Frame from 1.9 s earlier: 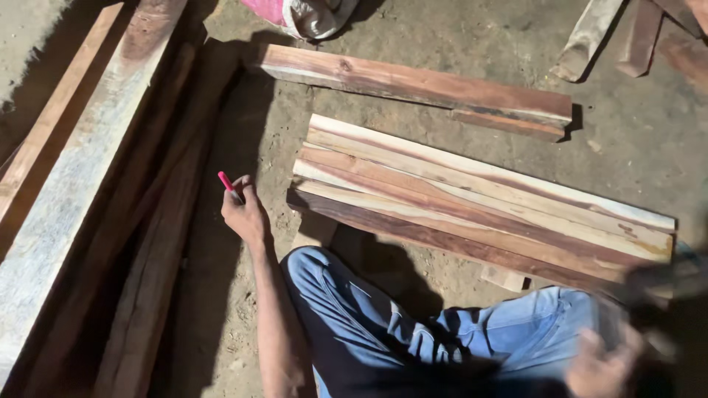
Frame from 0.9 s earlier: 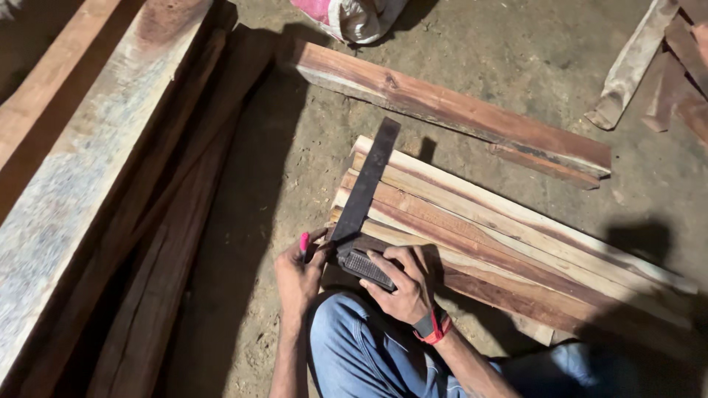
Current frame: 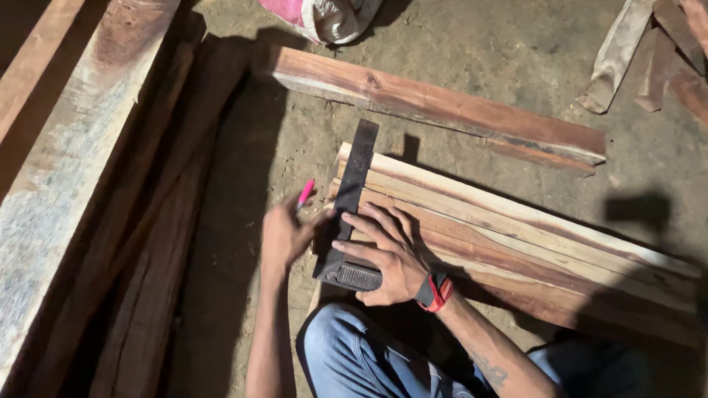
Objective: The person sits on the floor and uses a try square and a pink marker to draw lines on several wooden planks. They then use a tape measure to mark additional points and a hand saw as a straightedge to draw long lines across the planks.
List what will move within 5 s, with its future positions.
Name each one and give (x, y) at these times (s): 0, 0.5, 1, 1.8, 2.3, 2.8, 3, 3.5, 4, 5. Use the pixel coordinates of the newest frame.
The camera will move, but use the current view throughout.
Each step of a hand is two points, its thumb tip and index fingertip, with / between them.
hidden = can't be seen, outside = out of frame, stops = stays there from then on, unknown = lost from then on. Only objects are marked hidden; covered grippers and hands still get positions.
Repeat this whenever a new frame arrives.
pink-capped marker pen: (303, 199) (326, 138) (341, 141) (346, 139) (347, 139) (337, 127) (305, 105) (350, 149) (343, 156) (302, 152)
left hand: (330, 215)/(309, 193) (346, 141)/(336, 138) (364, 155)/(349, 166) (365, 155)/(355, 159) (367, 153)/(354, 161) (347, 128)/(346, 135) (325, 107)/(321, 105) (363, 145)/(362, 141) (355, 156)/(354, 155) (333, 138)/(327, 134)
right hand: (363, 297)/(335, 244) (368, 300)/(344, 236) (369, 297)/(348, 233) (349, 249)/(357, 180) (347, 237)/(360, 175) (346, 229)/(361, 178) (347, 229)/(362, 178) (349, 230)/(370, 153) (349, 232)/(370, 154) (328, 236)/(351, 168)

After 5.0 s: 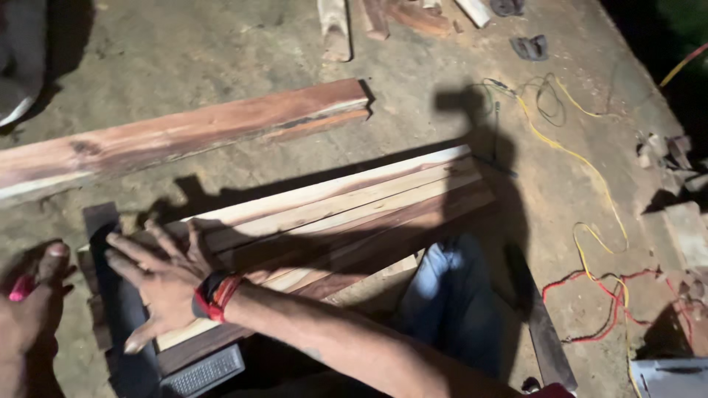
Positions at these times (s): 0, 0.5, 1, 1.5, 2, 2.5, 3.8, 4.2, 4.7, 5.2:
metal try square: (122, 304) (126, 309) (128, 304) (133, 359) (124, 259) (128, 307) (121, 310) outside outside outside
pink-capped marker pen: (31, 283) (54, 238) (52, 135) (65, 103) (47, 115) (93, 174) outside outside stops
wooden plank with pale edge: (310, 199) (318, 175) (291, 142) (299, 130) (293, 133) (308, 155) (313, 151) (314, 151) (339, 167) (336, 167)
left hand: (63, 243)/(59, 238) (77, 213)/(81, 213) (99, 131)/(78, 165) (62, 114)/(49, 118) (84, 144)/(52, 147) (97, 197)/(100, 194) (146, 388)/(140, 388) outside outside outside
right hand: (136, 350)/(115, 259) (144, 330)/(114, 240) (141, 330)/(121, 239) (141, 312)/(104, 259) (145, 311)/(121, 241) (176, 292)/(115, 236) (271, 171)/(268, 136) (298, 186)/(280, 139) (301, 179)/(305, 170) (296, 181)/(330, 173)

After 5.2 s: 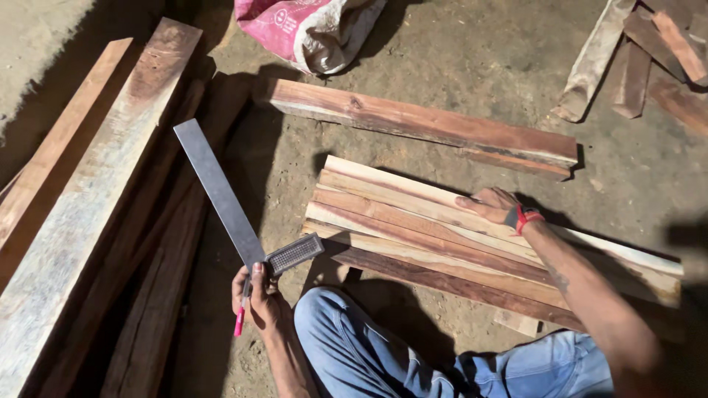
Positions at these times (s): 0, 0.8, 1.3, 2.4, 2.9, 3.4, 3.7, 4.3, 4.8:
metal try square: (229, 208) (310, 212) (325, 207) stops
pink-capped marker pen: (242, 307) (267, 296) (281, 274) (297, 172) (311, 168) (308, 171) stops
left hand: (256, 268)/(251, 266) (298, 269)/(291, 260) (315, 258)/(296, 254) (318, 161)/(316, 157) (332, 170)/(326, 156) stops
right hand: (458, 202)/(489, 214) (407, 241)/(408, 211) (335, 285)/(324, 262) (333, 277)/(320, 254) stops

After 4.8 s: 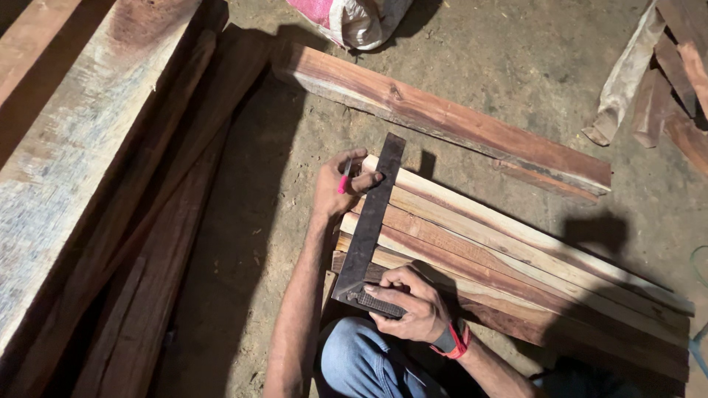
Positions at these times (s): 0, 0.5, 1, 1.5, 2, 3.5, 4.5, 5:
pink-capped marker pen: (345, 177) (342, 178) (355, 175) (350, 285) (354, 279) (288, 215) (369, 196) (352, 249)
left hand: (380, 178)/(362, 153) (376, 178)/(363, 157) (380, 181)/(376, 143) (361, 324)/(378, 241) (339, 310)/(372, 230) (315, 194)/(317, 179) (380, 194)/(375, 196) (361, 246)/(360, 245)
right hand: (377, 312)/(369, 288) (380, 324)/(368, 244) (384, 331)/(366, 243) (389, 331)/(384, 252) (396, 222)/(413, 174) (374, 232)/(396, 163) (364, 234)/(393, 166) (383, 220)/(390, 161)

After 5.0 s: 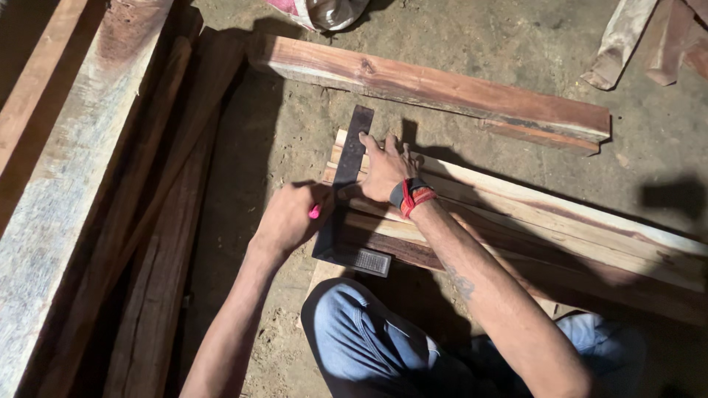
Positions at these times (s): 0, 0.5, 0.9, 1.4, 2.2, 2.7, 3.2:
pink-capped marker pen: (320, 209) (311, 198) (311, 208) (303, 223) (299, 242) (296, 267) (292, 263)
left hand: (327, 205)/(327, 205) (326, 197)/(330, 189) (325, 206)/(324, 202) (318, 218)/(322, 207) (309, 238)/(314, 231) (307, 257)/(312, 248) (325, 249)/(305, 255)
right hand: (361, 185)/(361, 129) (349, 194)/(365, 134) (345, 195)/(365, 135) stops

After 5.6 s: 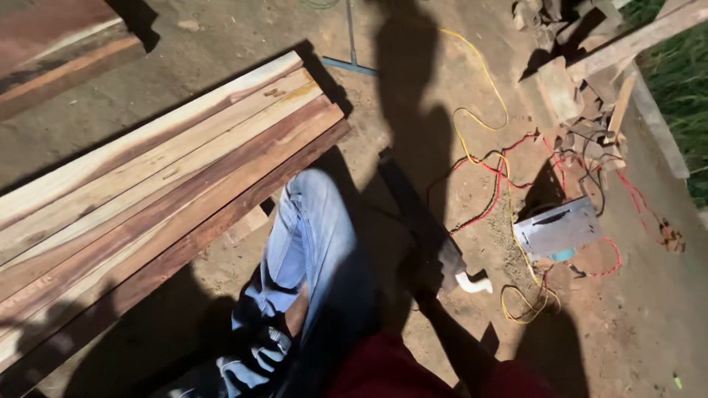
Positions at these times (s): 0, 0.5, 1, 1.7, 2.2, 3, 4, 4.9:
pink-capped marker pen: hidden outside (93, 339) outside outside outside outside outside
tape measure: hidden hidden (164, 302) (56, 326) (39, 328) (29, 327) (64, 308) (65, 309)
right hand: (402, 258)/(415, 242) (339, 221)/(355, 206) (162, 319)/(139, 253) (92, 326)/(30, 329) (109, 304)/(38, 333) (95, 302)/(30, 331) stops

